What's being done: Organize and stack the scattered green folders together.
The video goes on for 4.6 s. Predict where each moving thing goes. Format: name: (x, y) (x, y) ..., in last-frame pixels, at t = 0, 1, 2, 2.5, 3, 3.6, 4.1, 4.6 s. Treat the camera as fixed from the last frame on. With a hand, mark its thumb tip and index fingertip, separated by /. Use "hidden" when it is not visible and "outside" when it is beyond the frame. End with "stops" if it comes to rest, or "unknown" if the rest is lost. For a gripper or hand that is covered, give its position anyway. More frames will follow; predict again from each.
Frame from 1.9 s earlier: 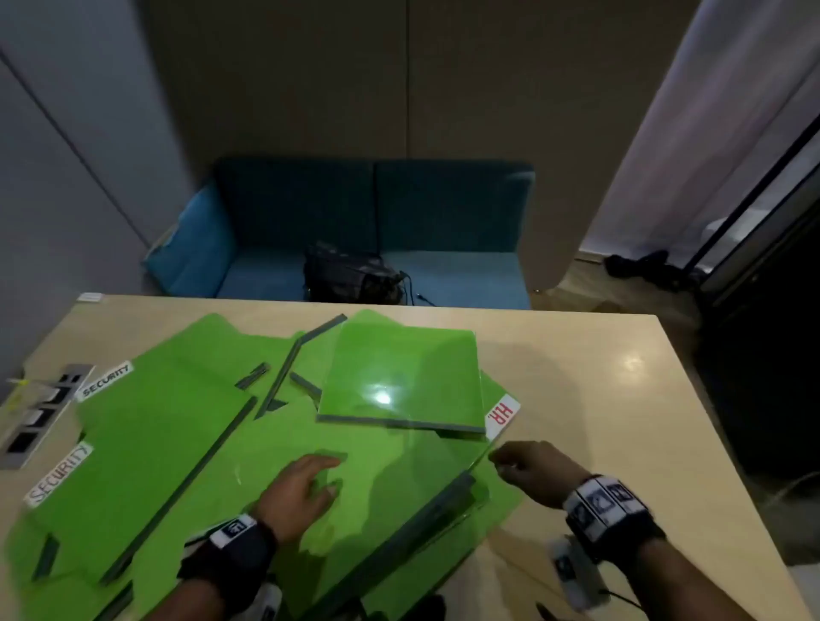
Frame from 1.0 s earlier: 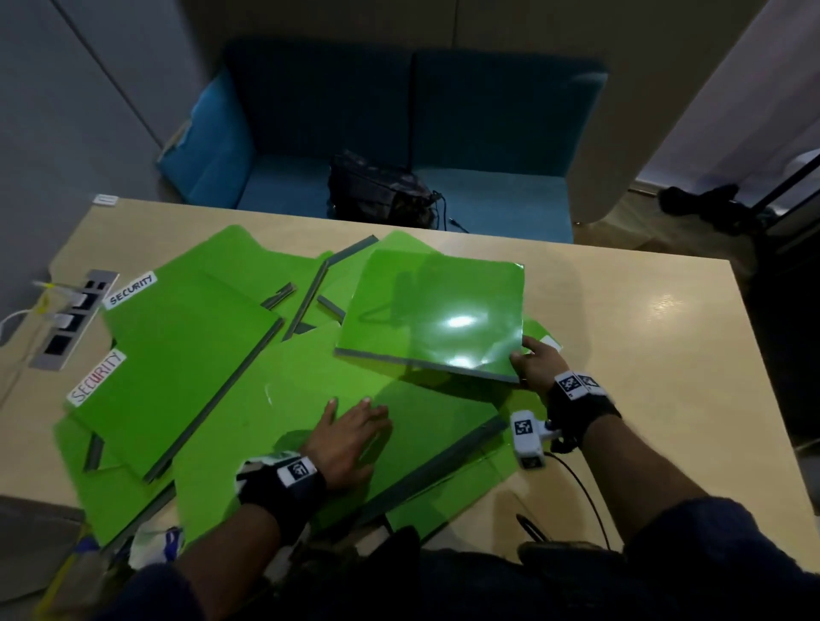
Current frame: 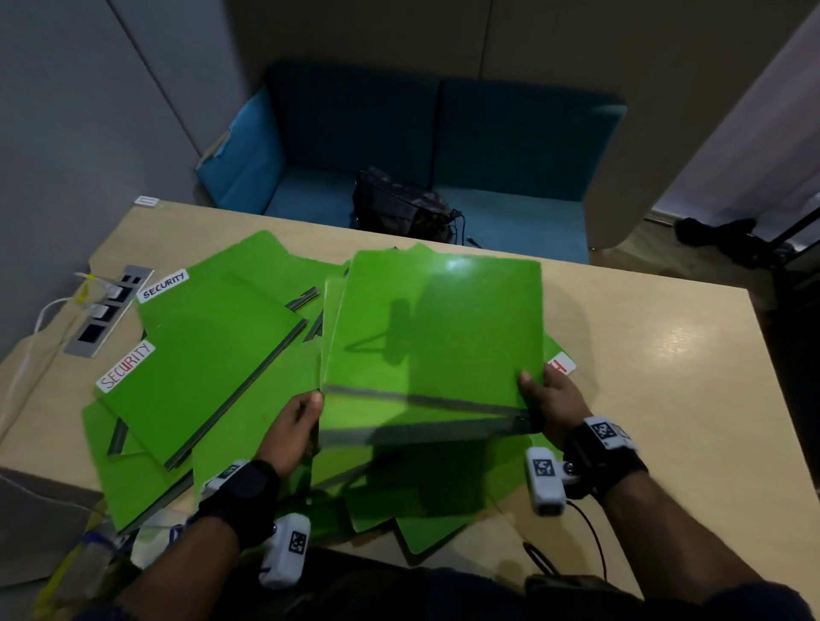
glossy green folder: (436, 333) (316, 363) (307, 357) (319, 354) (312, 346) hidden hidden hidden
green folders with red HR tab: (447, 297) (446, 311) (484, 337) (474, 351) (518, 260) (404, 344) (350, 371) (305, 377)
plain green folders with grey spines: hidden hidden hidden hidden hidden hidden (446, 359) (424, 397)
left hand: (325, 392)/(325, 396) (273, 369)/(250, 372) (254, 347)/(239, 340) (270, 341)/(250, 337) (260, 328)/(235, 310) (323, 338)/(306, 312) (296, 366)/(280, 340) (251, 372)/(234, 353)
right hand: (514, 369)/(512, 374) (477, 346)/(498, 379) (491, 401)/(502, 430) (511, 387)/(524, 398) (569, 280)/(566, 269) (460, 340)/(478, 316) (428, 372)/(438, 342) (442, 393)/(477, 377)

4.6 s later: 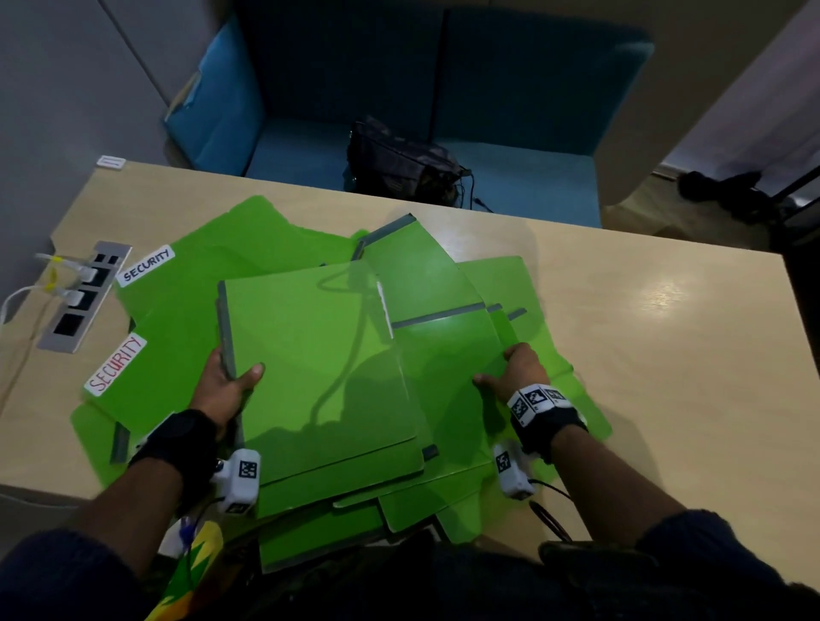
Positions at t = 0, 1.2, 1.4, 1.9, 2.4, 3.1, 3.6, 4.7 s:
green folders with red HR tab: (320, 365) (353, 346) (372, 324) hidden hidden hidden hidden hidden
plain green folders with grey spines: (455, 384) (513, 348) (471, 348) (437, 356) (421, 355) (322, 360) stops
plain green folders with grey spines: (420, 271) hidden hidden hidden hidden (418, 286) (445, 241) (568, 364)
left hand: (264, 366)/(241, 345) (302, 331)/(283, 298) (354, 325)/(337, 289) (387, 348)/(356, 305) (381, 347)/(338, 312) (267, 361)/(238, 350) (265, 358)/(232, 347) (270, 348)/(238, 330)
right hand: (474, 380)/(508, 360) (581, 274)/(583, 275) (513, 271)/(509, 244) (464, 267)/(490, 227) (479, 324)/(506, 301) (451, 306)/(483, 283) (505, 241)/(517, 220) (671, 336)/(669, 334)

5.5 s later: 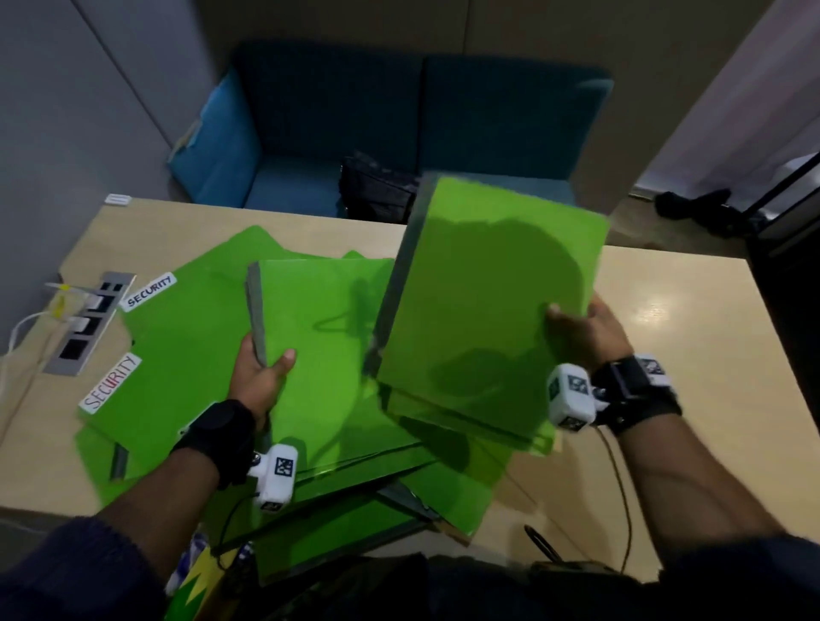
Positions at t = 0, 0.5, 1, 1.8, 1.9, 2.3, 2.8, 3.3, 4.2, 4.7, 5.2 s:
plain green folders with grey spines: (493, 305) (378, 376) (321, 330) (293, 365) (292, 368) (293, 364) (299, 363) (297, 362) (339, 315) (333, 281) hidden
darker green folders with grey spines: hidden (453, 355) (453, 355) (468, 374) (481, 368) (483, 376) (439, 332) (448, 339) (576, 266) (486, 358) (549, 399)
left hand: (293, 350)/(271, 332) (322, 368)/(298, 348) (270, 327)/(249, 320) (238, 364)/(221, 373) (238, 366)/(221, 378) (240, 369)/(224, 379) (244, 371)/(228, 385) (244, 372)/(229, 387) (288, 313)/(264, 296) (349, 311)/(324, 297) (404, 344)/(371, 311)
right hand: (546, 313)/(547, 290) (435, 339)/(458, 319) (451, 342)/(462, 325) (535, 354)/(558, 354) (561, 330)/(577, 323) (535, 329)/(549, 324) (503, 326)/(525, 324) (526, 322)/(526, 323) (636, 235)/(637, 213) (520, 294)/(530, 264) (518, 323)/(511, 332)

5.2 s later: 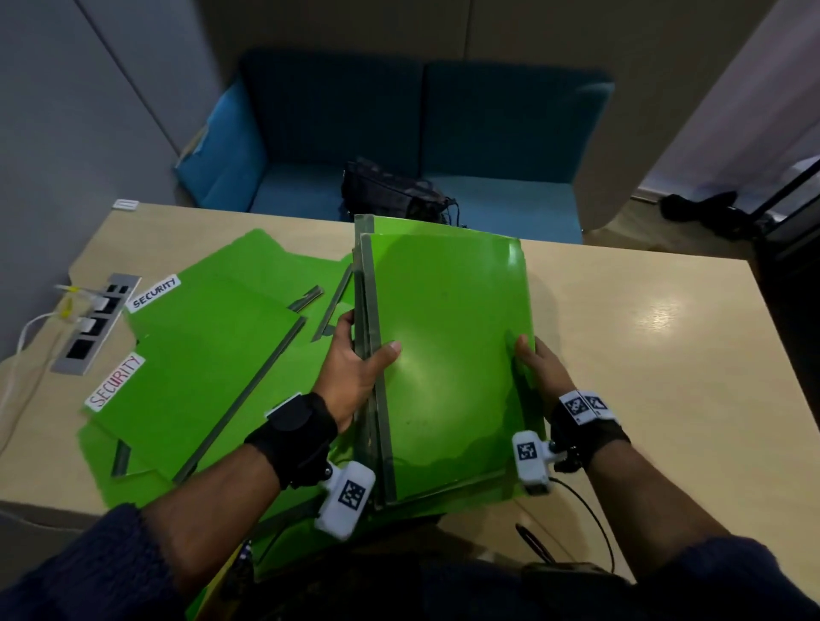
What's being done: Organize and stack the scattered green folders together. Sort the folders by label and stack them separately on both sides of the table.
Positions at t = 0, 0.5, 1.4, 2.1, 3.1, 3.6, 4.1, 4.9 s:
darker green folders with grey spines: (451, 361) (452, 363) (506, 372) (510, 380) (530, 397) (598, 354) hidden hidden
green folders with red SECURITY label: (196, 374) (196, 374) (274, 379) (285, 406) (392, 266) (580, 378) (589, 388) (541, 382)
green folders with black SECURITY label: (231, 269) (231, 269) (231, 269) (231, 269) (231, 269) (231, 269) (231, 269) (258, 293)
left hand: (398, 343)/(366, 311) (401, 356)/(362, 316) (301, 464)/(294, 403) (247, 466)/(224, 504) (299, 266)/(269, 278) (468, 307)/(466, 283) (466, 360)/(461, 325) (286, 372)/(235, 336)
right hand: (512, 322)/(506, 332) (506, 360)/(509, 343) (554, 377)/(558, 373) (557, 383)/(562, 396) (578, 401)/(578, 418) (593, 377)/(567, 407) (581, 389)/(579, 399) (574, 385)/(576, 398)

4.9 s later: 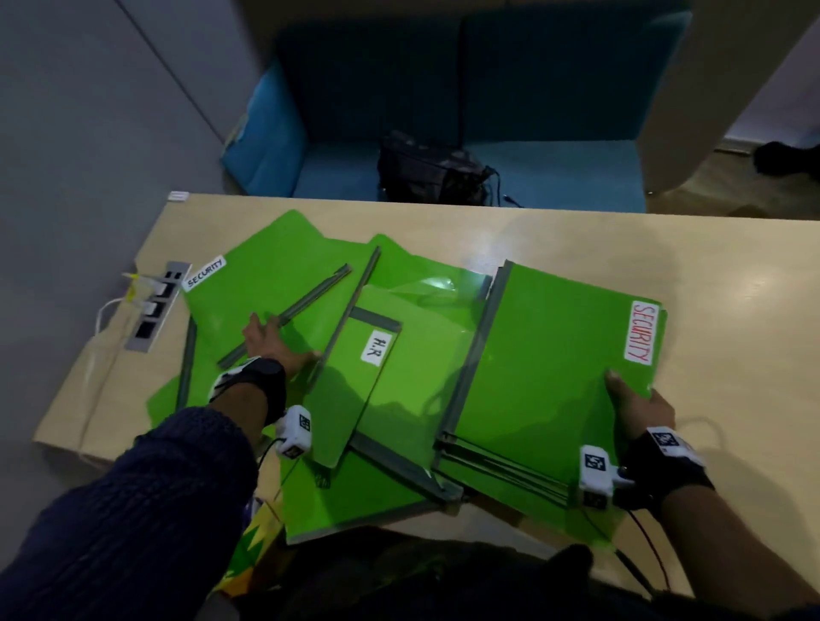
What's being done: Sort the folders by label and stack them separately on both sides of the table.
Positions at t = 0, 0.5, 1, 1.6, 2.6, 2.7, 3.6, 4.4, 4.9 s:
green folders with red SECURITY label: (557, 374) (514, 309) (480, 332) (476, 334) (477, 335) (477, 333) (493, 253) hidden hidden
green folders with black SECURITY label: (266, 282) (270, 285) (288, 299) (302, 311) (268, 247) (249, 199) (472, 364) (497, 358) (537, 379)
green folder with black H.R label: (340, 384) (340, 384) (340, 384) (340, 384) (340, 384) (340, 384) (340, 384) (276, 345) (303, 388)
left hand: (315, 353)/(269, 318) (317, 356)/(288, 336) (322, 373)/(323, 325) (272, 368)/(246, 365) (184, 260)/(176, 252) (167, 186)/(168, 181) (418, 311)/(390, 265) (379, 325)/(393, 289) (356, 354)/(365, 312)
right hand: (613, 373)/(617, 386) (560, 298)/(563, 315) (524, 325)/(534, 342) (522, 328)/(532, 345) (525, 330)/(530, 344) (525, 330)/(530, 343) (536, 329)/(531, 347) (542, 357)/(549, 347) (583, 379)/(593, 376)

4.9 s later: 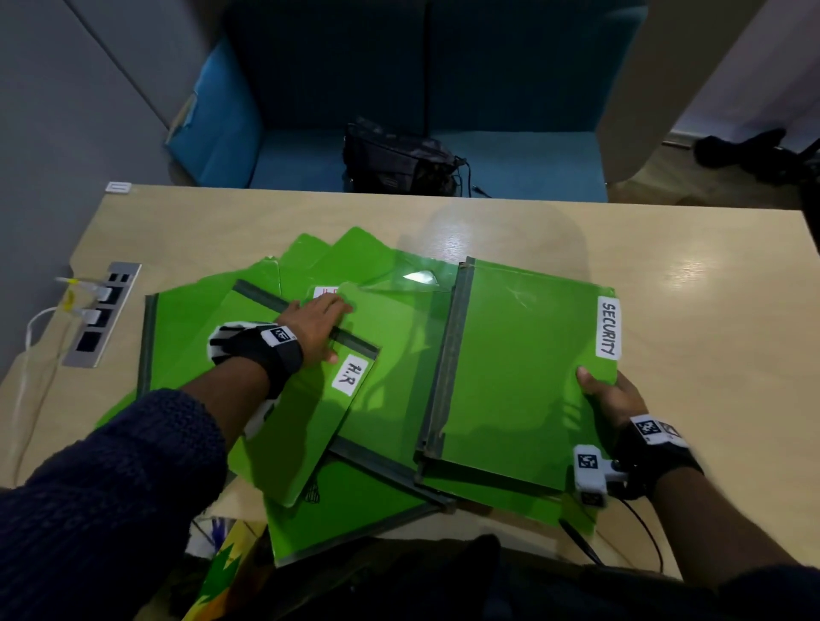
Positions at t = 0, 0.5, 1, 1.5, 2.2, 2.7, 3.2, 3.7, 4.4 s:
green folders with black SECURITY label: (525, 371) (519, 369) (523, 369) (527, 372) (533, 371) (561, 374) (570, 378) (584, 381) (613, 394)
green folder with black H.R label: (282, 397) (272, 427) (304, 387) (382, 356) (380, 413) (425, 423) (434, 416) (458, 410) (677, 344)
green folder with IT label: (391, 371) (391, 371) (391, 371) (391, 371) (391, 371) (391, 371) (385, 317) (440, 310) (647, 497)
plain green folder with grey spine: (186, 320) (186, 320) (191, 296) (217, 344) stops
left hand: (339, 357)/(345, 312) (327, 355)/(318, 351) (298, 281)/(299, 284) (310, 270)/(309, 283) (313, 370)/(297, 391) (353, 374)/(327, 389) (368, 375)/(330, 395) (369, 339)/(341, 341) (475, 257)/(457, 244)
right hand: (572, 370)/(578, 366) (576, 371)/(578, 368) (578, 372)/(579, 370) (578, 372)/(580, 370) (574, 367)/(576, 370) (593, 379)/(594, 385) (601, 383)/(605, 385) (619, 388)/(624, 389) (630, 384)/(625, 391)

